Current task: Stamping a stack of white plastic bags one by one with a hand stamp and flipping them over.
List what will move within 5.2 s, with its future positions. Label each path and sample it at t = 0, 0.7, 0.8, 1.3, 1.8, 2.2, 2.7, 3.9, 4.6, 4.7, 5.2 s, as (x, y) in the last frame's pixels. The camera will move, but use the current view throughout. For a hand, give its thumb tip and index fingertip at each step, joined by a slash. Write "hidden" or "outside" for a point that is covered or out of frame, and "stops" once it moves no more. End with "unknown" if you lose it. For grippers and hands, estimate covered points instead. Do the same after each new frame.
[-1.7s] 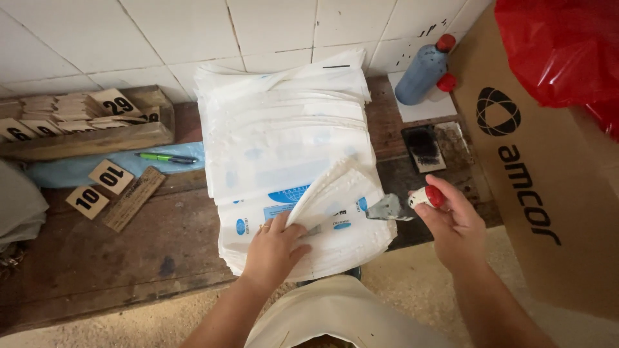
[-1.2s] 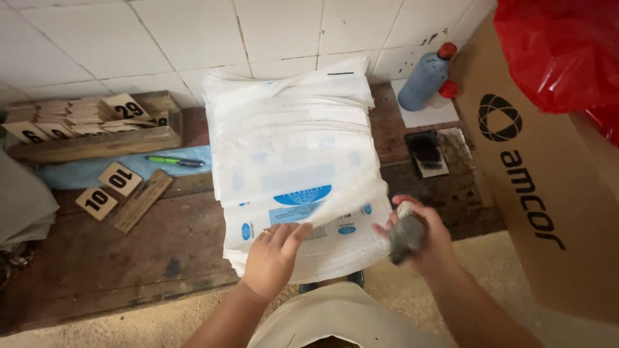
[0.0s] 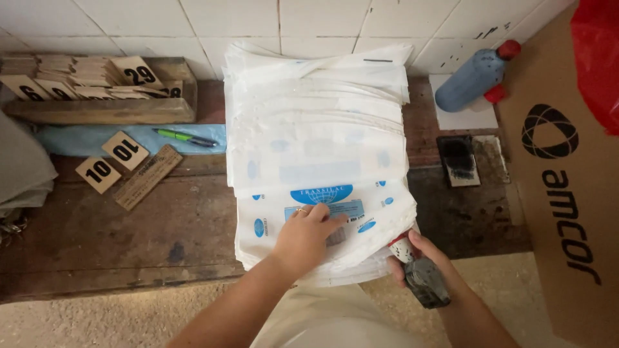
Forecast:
hand stamp with red knob: (419, 274) (417, 272) (417, 273) (417, 273) (416, 266) (418, 254) (432, 254) (369, 221) (373, 225) (369, 220) (415, 215)
left hand: (315, 234)/(343, 218) (317, 223)/(340, 211) (320, 219)/(340, 211) (322, 225)/(336, 202) (331, 264)/(320, 215) (322, 234)/(327, 197) (316, 263)/(320, 243) (329, 260)/(337, 254) (319, 212)/(315, 213) (326, 233)/(329, 232) (317, 238)/(315, 235)
right hand: (409, 231)/(387, 234) (407, 230)/(392, 236) (407, 230)/(389, 228) (408, 231)/(387, 223) (407, 223)/(382, 234) (415, 212)/(385, 205) (436, 240)/(433, 214) (362, 226)/(372, 204) (368, 236)/(377, 215) (363, 225)/(372, 205) (425, 220)/(445, 188)

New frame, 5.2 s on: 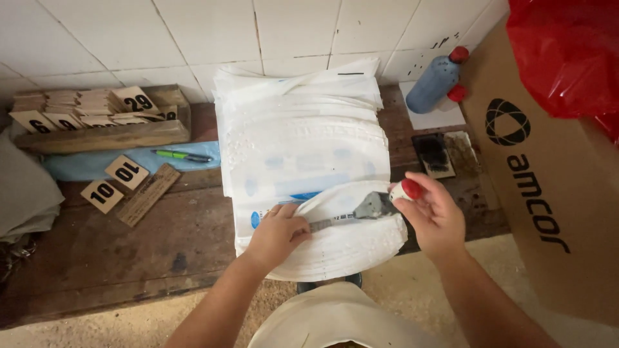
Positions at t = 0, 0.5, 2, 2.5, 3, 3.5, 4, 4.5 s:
hand stamp with red knob: (387, 200) (352, 202) (466, 130) (441, 188) (362, 206) (388, 185) (353, 206) (449, 138)
stack of white plastic bags: (307, 181) (305, 180) (316, 181) stops
left hand: (307, 236)/(304, 233) (303, 217)/(299, 217) (313, 244)/(311, 215) (314, 231)/(310, 229) (311, 224)/(310, 223) (313, 237)/(313, 232) (304, 212)/(303, 208) (304, 212)/(303, 208)
right hand: (396, 204)/(409, 174) (345, 209)/(350, 188) (471, 128)/(488, 108) (459, 190)/(469, 163) (354, 214)/(358, 192) (398, 183)/(408, 157) (347, 213)/(351, 192) (459, 137)/(476, 116)

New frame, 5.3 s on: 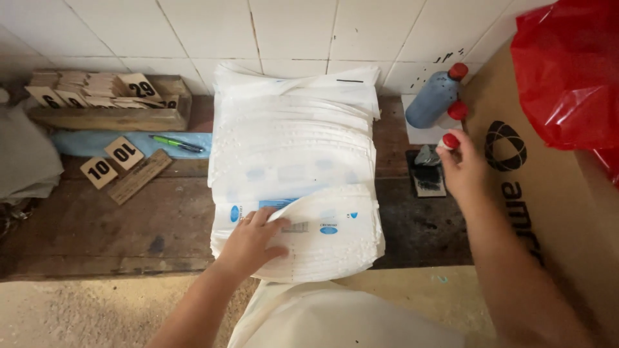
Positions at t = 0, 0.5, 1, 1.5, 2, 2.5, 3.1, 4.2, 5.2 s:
hand stamp with red knob: (436, 152) (385, 206) (328, 194) (332, 199) (347, 183) (340, 207) (340, 187) (330, 212) (343, 205)
left hand: (284, 250)/(286, 227) (279, 220)/(281, 220) (277, 208)/(274, 209) (272, 154)/(267, 148) (286, 227)/(284, 225) (279, 214)/(280, 218) (285, 233)/(286, 223) (282, 207)/(282, 205) (282, 219)/(280, 220)
right hand: (437, 150)/(450, 131) (397, 204)/(412, 175) (326, 202)/(330, 179) (337, 181)/(333, 164) (363, 161)/(363, 146) (346, 213)/(357, 185) (345, 182)/(357, 160) (328, 219)/(337, 194) (351, 210)/(364, 183)

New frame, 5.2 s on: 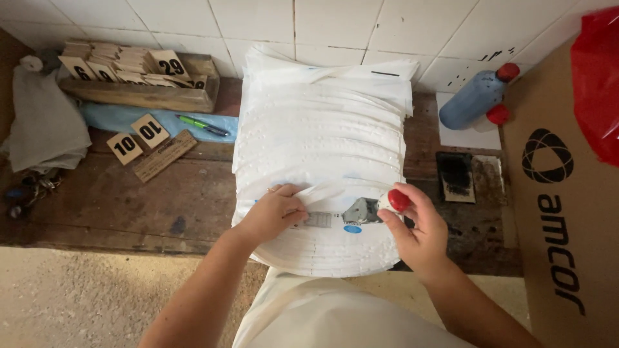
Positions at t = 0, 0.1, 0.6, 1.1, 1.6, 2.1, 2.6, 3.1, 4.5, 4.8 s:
hand stamp with red knob: (374, 208) (376, 206) (373, 215) (380, 180) (483, 157) (469, 157) (383, 222) (357, 202) (351, 208) (389, 194)
left hand: (307, 215)/(303, 214) (308, 223)/(303, 219) (304, 209)/(303, 209) (305, 178)/(295, 176) (322, 168)/(309, 151) (301, 246)/(307, 224) (305, 201)/(302, 202) (313, 246)/(324, 224) (325, 237)/(327, 231) (310, 238)/(307, 233)
right hand: (382, 214)/(399, 187) (385, 213)/(404, 186) (375, 221)/(393, 196) (384, 181)/(402, 155) (487, 156)/(507, 136) (467, 157)/(486, 141) (393, 226)/(407, 199) (357, 205)/(367, 182) (347, 210)/(355, 187) (403, 191)/(417, 167)

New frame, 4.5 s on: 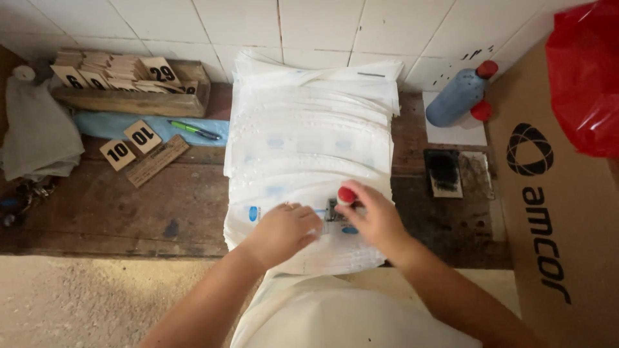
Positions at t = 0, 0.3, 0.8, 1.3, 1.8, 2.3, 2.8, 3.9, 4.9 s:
hand stamp with red knob: (339, 205) (375, 189) (338, 217) (389, 196) (345, 219) (378, 190) (465, 155) (354, 216) (346, 224)
left hand: (316, 234)/(318, 229) (301, 236)/(299, 231) (316, 194)/(301, 185) (299, 227)/(299, 228) (292, 191)/(289, 188) (303, 260)/(307, 239) (306, 240)/(298, 244) (310, 242)/(321, 209) (297, 213)/(300, 212)
right hand: (335, 207)/(343, 184) (389, 186)/(401, 163) (336, 219)/(341, 198) (403, 191)/(420, 166) (343, 227)/(350, 207) (385, 191)/(405, 166) (471, 155)/(485, 135) (350, 223)/(358, 202) (342, 229)/(348, 210)

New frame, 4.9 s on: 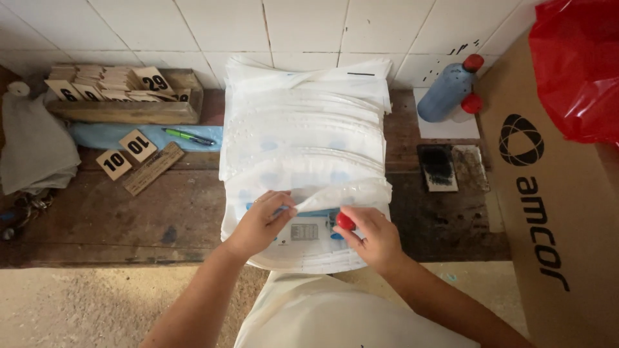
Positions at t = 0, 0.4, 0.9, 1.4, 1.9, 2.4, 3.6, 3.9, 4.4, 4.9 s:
hand stamp with red knob: (340, 221) (373, 201) (338, 222) (372, 196) (332, 227) (370, 215) (340, 225) (342, 206) (459, 143) (448, 146)
left hand: (292, 213)/(294, 212) (298, 255)/(302, 238) (298, 224)/(293, 223) (299, 242)/(298, 238) (300, 241)/(303, 237) (294, 233)/(296, 233) (284, 209)/(284, 208) (301, 258)/(309, 246) (301, 256)/(301, 242) (298, 243)/(296, 242)
right hand: (336, 227)/(341, 207) (385, 201)/(399, 173) (335, 230)/(340, 209) (382, 196)/(397, 169) (328, 229)/(332, 211) (383, 215)/(398, 184) (336, 234)/(340, 214) (340, 208)/(347, 182) (463, 144)/(480, 120) (450, 147)/(466, 127)

